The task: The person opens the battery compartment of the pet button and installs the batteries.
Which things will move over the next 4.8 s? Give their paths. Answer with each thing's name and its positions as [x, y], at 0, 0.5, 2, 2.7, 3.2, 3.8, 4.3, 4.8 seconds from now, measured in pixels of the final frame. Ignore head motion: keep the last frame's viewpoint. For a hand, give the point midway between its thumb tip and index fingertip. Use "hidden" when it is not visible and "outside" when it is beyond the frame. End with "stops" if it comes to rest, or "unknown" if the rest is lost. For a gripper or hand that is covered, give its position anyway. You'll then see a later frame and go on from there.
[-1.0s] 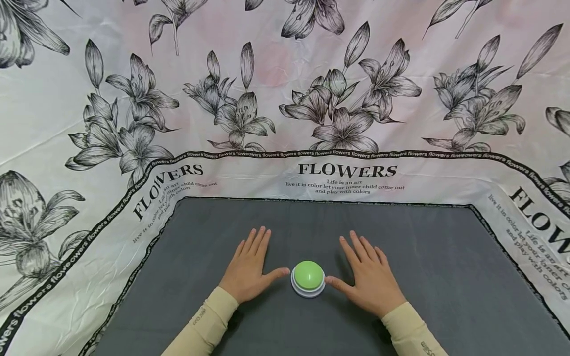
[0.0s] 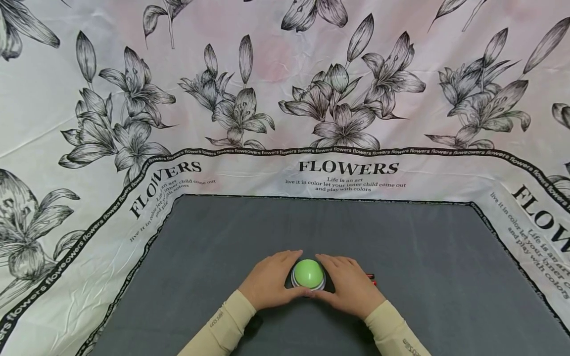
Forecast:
right hand: [315, 272] [317, 276] [322, 270] [316, 283] [312, 287] stops

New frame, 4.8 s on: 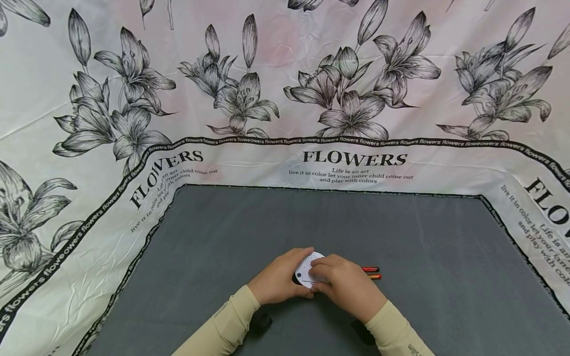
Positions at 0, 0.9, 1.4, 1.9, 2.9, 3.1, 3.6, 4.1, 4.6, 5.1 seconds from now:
red and black battery: [371, 269] [371, 269] [371, 269] [371, 269] [371, 269] [371, 269] [368, 269] [346, 265] [318, 272] [314, 273]
white battery cover: [310, 277] [309, 277] [321, 273] [403, 276] hidden hidden hidden [417, 283] stops
right hand: [315, 282] [319, 282] [333, 278] [399, 277] [397, 270] [383, 266] [368, 270] [346, 267] [320, 274] [316, 274]

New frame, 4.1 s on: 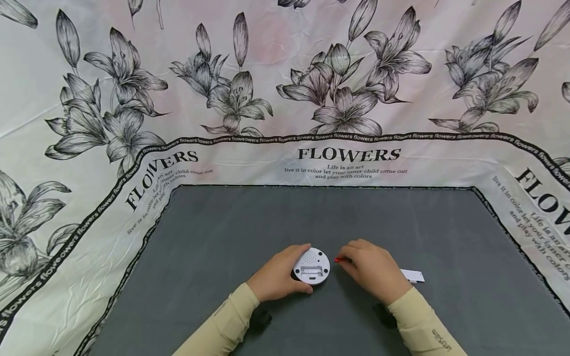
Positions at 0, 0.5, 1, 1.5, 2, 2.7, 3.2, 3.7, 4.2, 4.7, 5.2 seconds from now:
red and black battery: [342, 260] [314, 268] [311, 269] [312, 270] [310, 269] [309, 270] [310, 269] [310, 270] [310, 270] [310, 269] hidden
red and black battery: [371, 272] [371, 272] [371, 272] [371, 272] [371, 272] [371, 272] [371, 272] [368, 274] [359, 270] [329, 265] [316, 267]
right hand: [343, 262] [317, 270] [313, 270] [324, 268] [322, 270] [323, 269] [362, 276] [367, 277] [360, 274] [332, 267] [304, 273]

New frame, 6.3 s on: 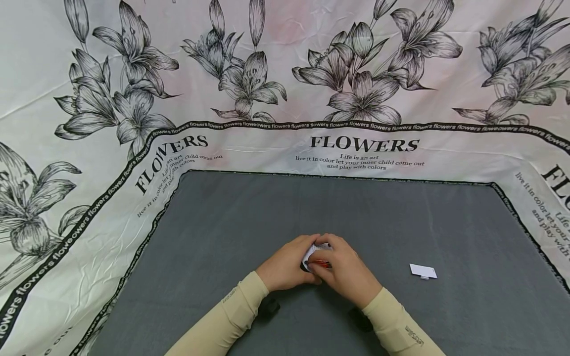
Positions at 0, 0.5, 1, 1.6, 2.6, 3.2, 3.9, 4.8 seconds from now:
white battery cover: [423, 271] [423, 271] [423, 271] [423, 271] [423, 271] [423, 271] [426, 271] [374, 258]
right hand: [313, 265] [317, 266] [319, 265] [325, 265] [360, 260] [416, 270] [430, 282] [383, 266]

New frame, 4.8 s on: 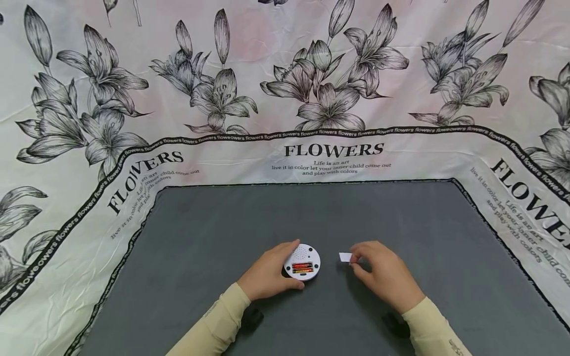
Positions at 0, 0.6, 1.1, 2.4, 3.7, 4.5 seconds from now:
white battery cover: [348, 257] [300, 265] stops
right hand: [357, 264] [311, 270] [307, 273] [306, 272] [308, 268] [307, 267]

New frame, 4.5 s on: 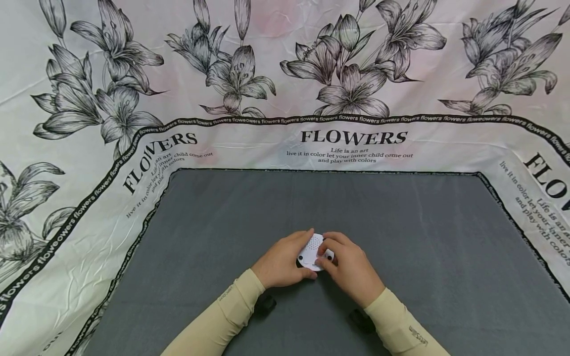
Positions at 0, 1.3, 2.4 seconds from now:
right hand: [322, 258] [323, 244] [326, 237]

